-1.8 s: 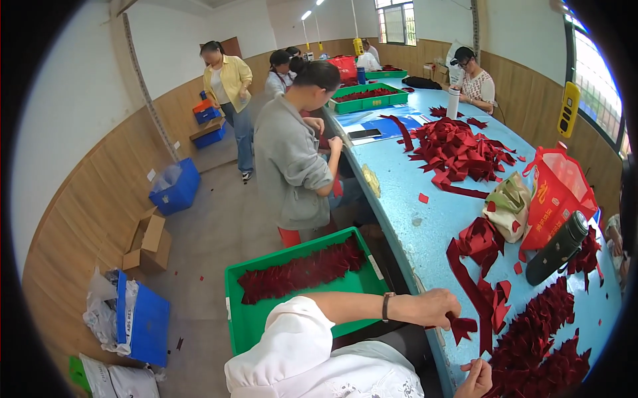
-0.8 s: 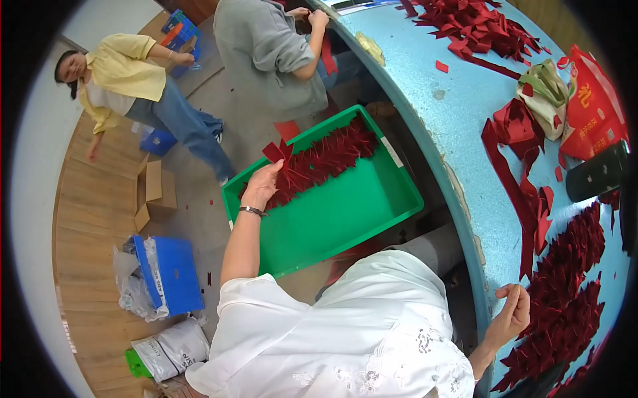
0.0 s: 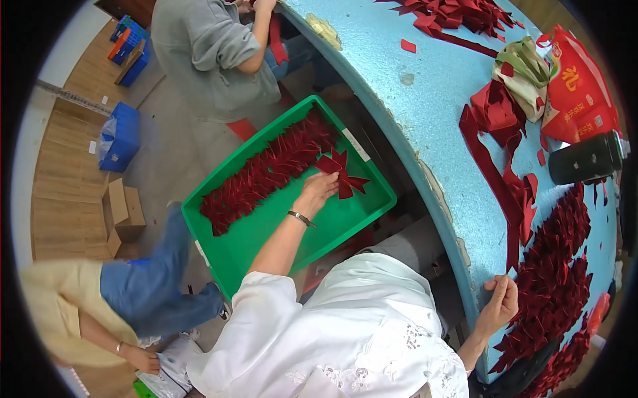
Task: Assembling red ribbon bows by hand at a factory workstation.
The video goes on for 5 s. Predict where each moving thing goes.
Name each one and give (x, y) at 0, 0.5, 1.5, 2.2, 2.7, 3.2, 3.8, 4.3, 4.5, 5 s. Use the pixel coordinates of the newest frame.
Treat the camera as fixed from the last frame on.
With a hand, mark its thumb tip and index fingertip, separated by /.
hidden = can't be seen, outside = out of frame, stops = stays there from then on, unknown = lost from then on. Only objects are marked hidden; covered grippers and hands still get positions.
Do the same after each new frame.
left hand: (335, 173)/(330, 173) (338, 170)/(333, 170) (338, 169)/(335, 167) (340, 176)/(336, 170) (328, 169)/(325, 158) (328, 168)/(324, 156) (350, 130)/(349, 122) (351, 174)/(354, 169) (333, 173)/(335, 166) (340, 174)/(341, 170)
right hand: (504, 278)/(496, 278) (502, 275)/(495, 275) (500, 274)/(494, 273) (497, 277)/(491, 276) (496, 279)/(491, 277) (495, 276)/(490, 275) (483, 262)/(480, 265) (489, 282)/(485, 283) stops

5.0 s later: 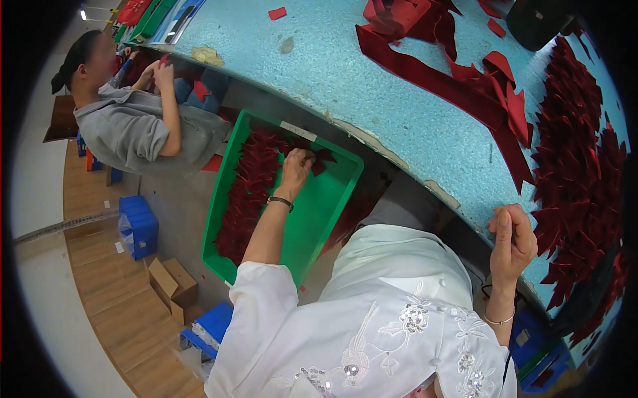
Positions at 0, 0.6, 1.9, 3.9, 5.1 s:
left hand: (311, 160)/(311, 155) (319, 167)/(314, 156) (303, 167)/(303, 163) (294, 140)/(295, 142) (290, 149)/(289, 151)

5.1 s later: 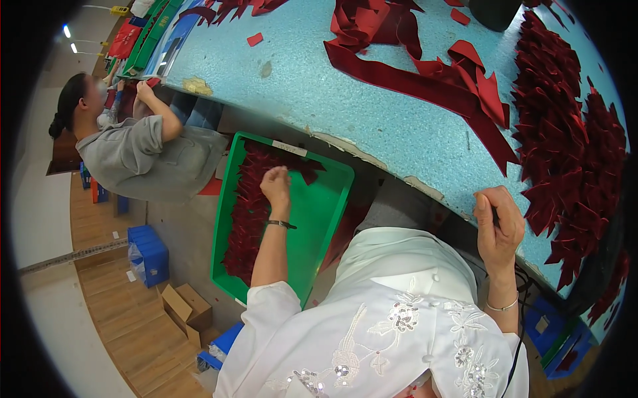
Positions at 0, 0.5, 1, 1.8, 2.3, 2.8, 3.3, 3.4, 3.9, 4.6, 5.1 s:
dark red ribbon bow: (303, 167) (304, 168) (294, 178) (298, 165) (301, 164) stops
left hand: (285, 167)/(284, 169) (295, 161)/(293, 171) (284, 176)/(286, 178) (290, 166)/(289, 163) (294, 163)/(291, 159) (297, 160)/(287, 150) (298, 160)/(287, 150) (297, 160)/(287, 150) (299, 164)/(281, 152) (286, 164)/(271, 156) (269, 154)/(262, 147)

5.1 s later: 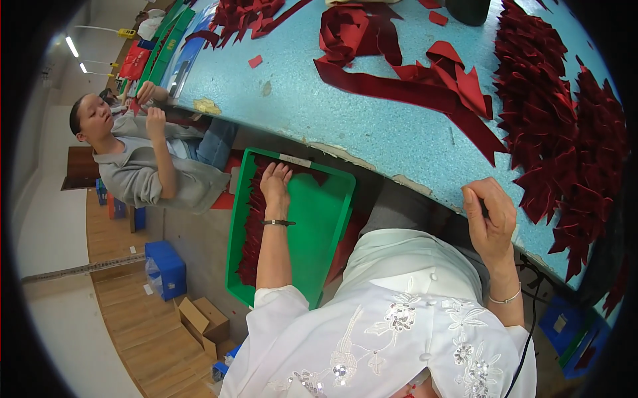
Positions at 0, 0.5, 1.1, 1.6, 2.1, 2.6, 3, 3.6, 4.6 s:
red velvet ribbon strip: (354, 32) (354, 32) outside outside (346, 54) (367, 74) (424, 147) (436, 170) (439, 181)
left hand: (279, 169)/(272, 163) (301, 110)/(296, 94) outside unknown
right hand: (467, 189)/(470, 193) (457, 197)/(462, 200) (454, 193)/(459, 196) (485, 184)/(519, 152) (467, 231)/(462, 231) (452, 245)/(456, 243) (459, 225)/(461, 201) (458, 219)/(452, 216) (479, 221)/(475, 216)

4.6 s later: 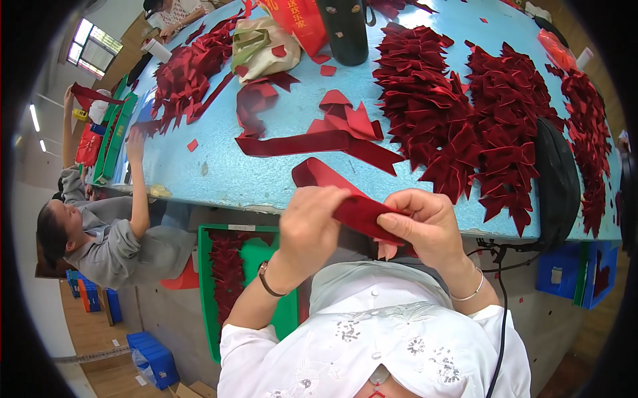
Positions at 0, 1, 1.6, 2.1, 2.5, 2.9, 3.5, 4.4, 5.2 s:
red velvet ribbon strip: (351, 203) (343, 205) (343, 211) (356, 198) (373, 201) (373, 192) (344, 181) (376, 189) (397, 168)
left hand: (334, 209)/(344, 184) (325, 217)/(328, 212) (332, 215)/(338, 199) (343, 185)/(350, 172) (363, 208)/(364, 166) (377, 208)/(358, 157) (326, 160)/(328, 141) (371, 168)/(369, 145) (388, 155)/(389, 133)
right hand: (381, 218)/(379, 217) (361, 223)/(361, 213) (364, 235)/(356, 230) (368, 211)/(364, 209) (376, 196)/(373, 196) (373, 186)/(369, 188) (390, 184)/(386, 180) (387, 190)/(396, 186) (407, 179)/(409, 171)

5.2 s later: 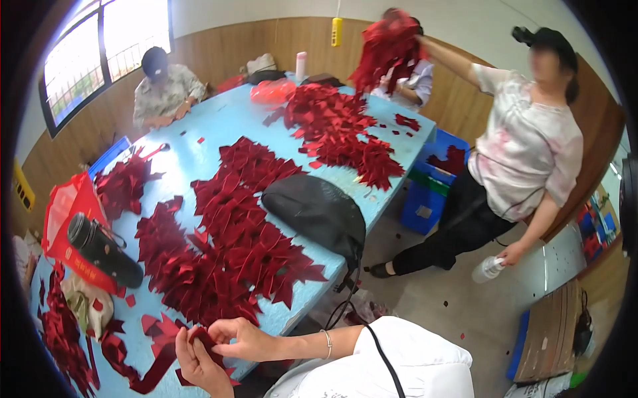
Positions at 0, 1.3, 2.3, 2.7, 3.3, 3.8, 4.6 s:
red velvet ribbon strip: (204, 343) (188, 360) (209, 373) (214, 377) (227, 385) (231, 396) (226, 391)
left hand: (194, 341)/(182, 327) (162, 352)/(155, 340) (191, 363)/(194, 358) (192, 373)/(194, 368) (203, 392)/(202, 388) outside/(211, 396) (198, 396)/(204, 393)
right hand: (214, 345)/(211, 338) (214, 366)/(209, 359) (212, 370)/(210, 364) (218, 373)/(219, 372) (221, 366)/(227, 374) (233, 385)/(229, 387) (231, 384)/(233, 383)

